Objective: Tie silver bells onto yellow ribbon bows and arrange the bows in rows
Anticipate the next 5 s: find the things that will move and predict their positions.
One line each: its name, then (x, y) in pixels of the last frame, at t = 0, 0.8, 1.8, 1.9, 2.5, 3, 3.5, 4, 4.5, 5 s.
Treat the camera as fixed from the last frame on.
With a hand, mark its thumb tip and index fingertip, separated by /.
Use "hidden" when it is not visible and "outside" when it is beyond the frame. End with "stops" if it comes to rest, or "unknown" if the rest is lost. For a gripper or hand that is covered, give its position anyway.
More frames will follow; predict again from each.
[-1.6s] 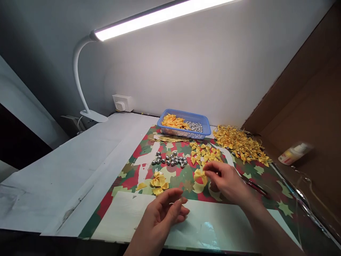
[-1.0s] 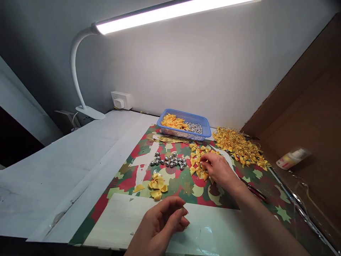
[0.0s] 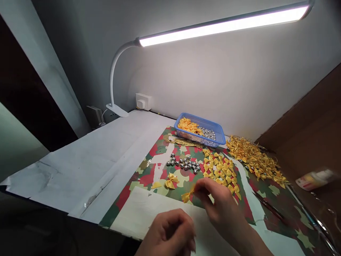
yellow ribbon bow: (188, 196) (214, 220) (212, 224) (212, 224) (210, 236) (209, 244) (210, 237) (203, 231) (208, 231) (210, 235)
left hand: (197, 216)/(191, 239) (211, 207)/(210, 211) (205, 219)/(208, 235) (205, 221)/(206, 239) (215, 225)/(205, 236) (210, 231)/(203, 241) (215, 234)/(208, 223) (202, 236)/(206, 223) (216, 234)/(205, 219) (220, 229)/(211, 250)
right hand: (199, 191)/(197, 197) (219, 209)/(213, 206) (217, 221)/(209, 224) (216, 221)/(208, 225) (214, 226)/(208, 239) (211, 224)/(211, 245) (215, 223)/(215, 243) (210, 228)/(208, 240) (220, 217)/(207, 222) (213, 219)/(216, 246)

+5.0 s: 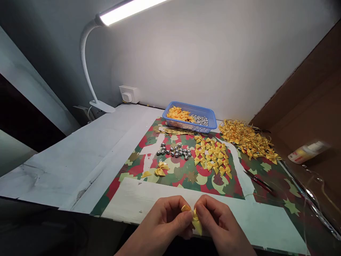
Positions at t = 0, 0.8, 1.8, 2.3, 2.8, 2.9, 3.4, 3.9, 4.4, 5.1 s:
yellow ribbon bow: (192, 215) (190, 211) (198, 214) (225, 179) stops
yellow ribbon bow: (161, 169) (161, 169) (161, 169) (161, 169) (161, 169) (161, 169) (155, 174) (163, 192) (180, 206) (193, 221)
left hand: (199, 210)/(192, 228) (207, 222)/(203, 230) (205, 208)/(197, 228) (200, 204)/(201, 206) (197, 203)/(199, 209) (198, 203)/(199, 209) (181, 209)/(180, 219) (153, 192)/(155, 183) (184, 204)/(177, 214) (198, 206)/(196, 203)
right hand: (194, 202)/(200, 224) (198, 202)/(198, 221) (203, 204)/(200, 226) (231, 173)/(235, 185) (234, 171)/(236, 180) (229, 173)/(229, 179) (168, 172)/(161, 168) (164, 186)/(174, 194) (198, 189)/(191, 193) (200, 205)/(192, 203)

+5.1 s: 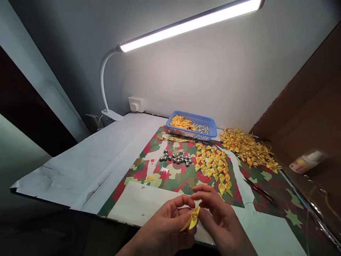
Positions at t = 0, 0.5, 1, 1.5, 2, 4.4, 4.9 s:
yellow ribbon bow: (192, 219) (184, 215) (191, 221) (197, 227) (198, 223) (212, 187) (212, 187)
left hand: (197, 208)/(196, 206) (200, 217)/(199, 199) (190, 201)/(191, 221) (201, 218)/(197, 234) (202, 214)/(196, 226) unknown
right hand: (199, 206)/(192, 205) (192, 204)/(183, 207) (198, 211)/(196, 224) (201, 213)/(202, 229) (204, 210)/(206, 230) unknown

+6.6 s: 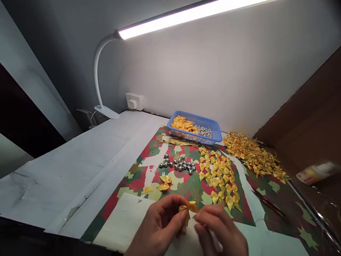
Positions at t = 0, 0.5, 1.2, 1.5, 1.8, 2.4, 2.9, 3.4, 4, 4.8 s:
yellow ribbon bow: (189, 209) (194, 222) (195, 220) (195, 222) (194, 224) (194, 218) (191, 217) (193, 216) (194, 219) (199, 222)
left hand: (193, 208)/(191, 209) (195, 214)/(191, 227) (196, 215)/(192, 230) (198, 225)/(194, 231) (197, 227)/(194, 232) (197, 219)/(192, 218) (198, 222)/(191, 220) (198, 221)/(196, 223) (197, 223)/(195, 229) (198, 222)/(196, 224)
right hand: (197, 220)/(193, 221) (199, 207)/(196, 221) (194, 223)/(193, 222) (198, 219)/(200, 231) (202, 215)/(197, 227) (199, 215)/(198, 208) (196, 213)/(196, 226) (201, 201)/(196, 207) (197, 200)/(195, 203) (205, 214)/(201, 208)

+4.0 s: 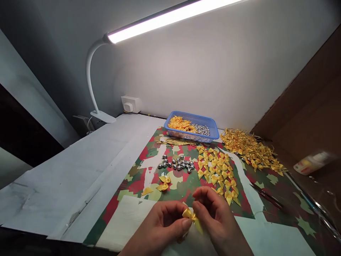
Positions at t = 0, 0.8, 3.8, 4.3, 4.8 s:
yellow ribbon bow: (193, 217) (198, 219) hidden (206, 187) (206, 187)
yellow ribbon bow: (164, 183) (164, 183) (163, 183) (204, 224) (209, 225)
left hand: (196, 220)/(195, 226) (197, 219)/(195, 222) (196, 248)/outside (203, 211)/(197, 211) (205, 206)/(201, 208)
right hand: (196, 198)/(194, 202) (203, 211)/(201, 206) (168, 182)/(163, 187) (207, 202)/(198, 203) (216, 223)/(207, 206)

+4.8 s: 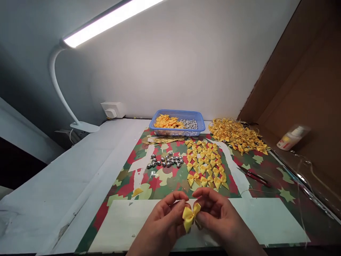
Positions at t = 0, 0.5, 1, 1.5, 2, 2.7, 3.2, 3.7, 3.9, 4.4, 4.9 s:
yellow ribbon bow: (191, 215) (192, 227) (193, 238) (197, 246) (195, 249) outside (200, 230) (201, 240) (198, 241) (197, 251) (196, 248)
left hand: (187, 199)/(186, 201) (193, 219)/(192, 209) (198, 235)/(197, 223) (203, 246)/(200, 237) (185, 245)/outside (199, 245)/(191, 253) (203, 231)/(192, 240) (199, 230)/(190, 240) (200, 234)/(190, 241) (193, 242)/(191, 253) (197, 222)/(194, 234)
right hand: (196, 212)/(192, 198) (199, 220)/(192, 217) (199, 235)/(203, 242) (198, 230)/(203, 238) (202, 247)/(204, 249) (202, 246)/outside (194, 237)/(195, 214) (194, 250)/(194, 222) (201, 236)/(196, 223) (204, 237)/(208, 249) (204, 239)/(208, 251)

